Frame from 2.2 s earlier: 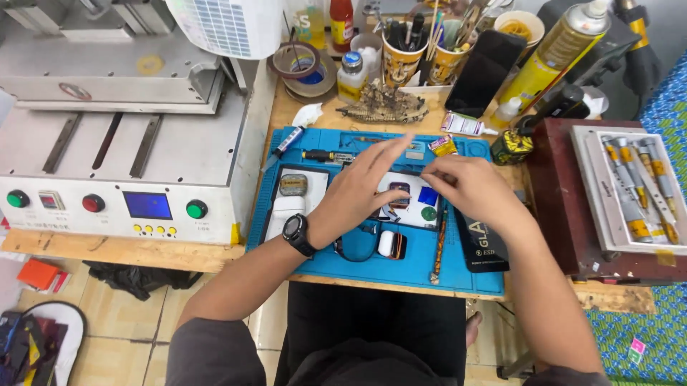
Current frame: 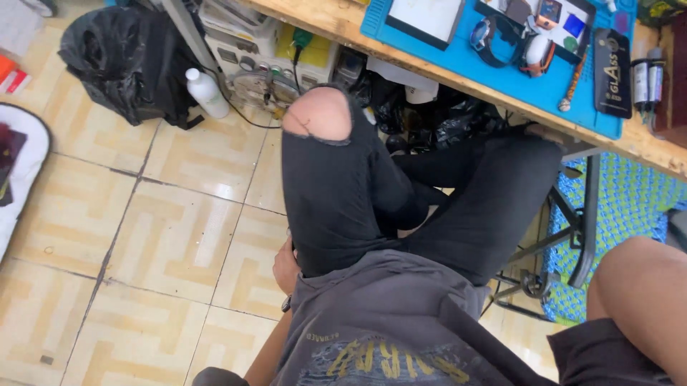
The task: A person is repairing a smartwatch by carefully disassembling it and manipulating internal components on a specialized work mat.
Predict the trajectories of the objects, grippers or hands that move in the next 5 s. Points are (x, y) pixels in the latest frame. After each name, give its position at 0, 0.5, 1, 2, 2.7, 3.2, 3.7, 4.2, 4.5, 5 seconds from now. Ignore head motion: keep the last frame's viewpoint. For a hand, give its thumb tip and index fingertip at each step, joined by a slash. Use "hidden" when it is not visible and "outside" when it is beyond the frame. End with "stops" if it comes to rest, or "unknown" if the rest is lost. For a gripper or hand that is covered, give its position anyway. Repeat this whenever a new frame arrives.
left hand: (291, 255)/(285, 238) (317, 265)/(308, 250) (295, 231)/(290, 221) outside outside outside outside outside outside outside

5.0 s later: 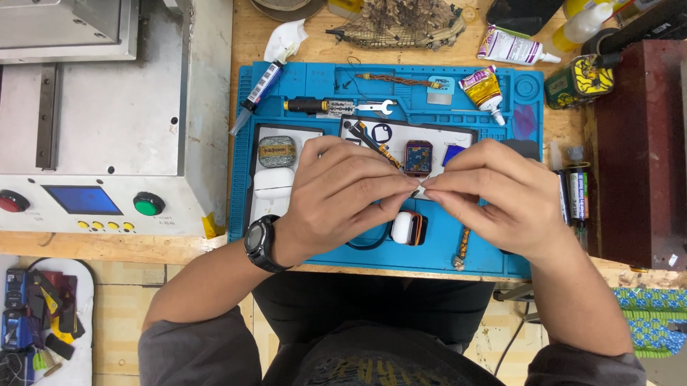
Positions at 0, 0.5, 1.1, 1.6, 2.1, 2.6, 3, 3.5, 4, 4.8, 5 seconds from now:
tiny smartwatch component: (420, 189) (422, 202) (421, 203) (420, 203) (422, 203) (420, 204) (419, 206) (424, 208) stops
left hand: (412, 186)/(414, 183) (414, 194)/(419, 196) (417, 198)/(415, 200) (413, 198)/(414, 202) (416, 199)/(418, 202) (414, 200)/(414, 203) (411, 202)/(410, 203) (416, 214)/(422, 201) (413, 211)/(418, 203) (419, 226)/(413, 199) (415, 223)/(420, 205)
right hand: (428, 192)/(430, 182) (429, 208)/(434, 201) (428, 209)/(433, 201) (426, 210)/(431, 201) (427, 207)/(433, 200) (425, 210)/(430, 201) (425, 209)/(430, 201) (429, 210)/(435, 203) (425, 212)/(430, 202) (430, 209)/(435, 202) (432, 212)/(435, 203)

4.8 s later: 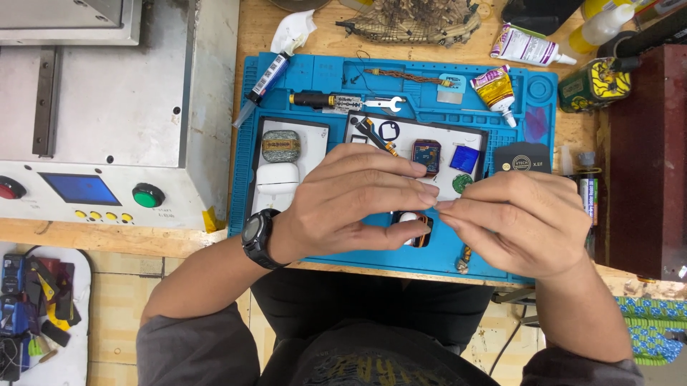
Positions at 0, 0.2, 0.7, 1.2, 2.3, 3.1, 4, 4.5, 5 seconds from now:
left hand: (429, 229)/(426, 202) (426, 226)/(433, 208) (420, 227)/(430, 211) (424, 228)/(421, 220) (421, 234)/(434, 218) (409, 225)/(414, 203) (411, 228)/(429, 217) (430, 239)/(436, 207) (419, 228)/(431, 209)

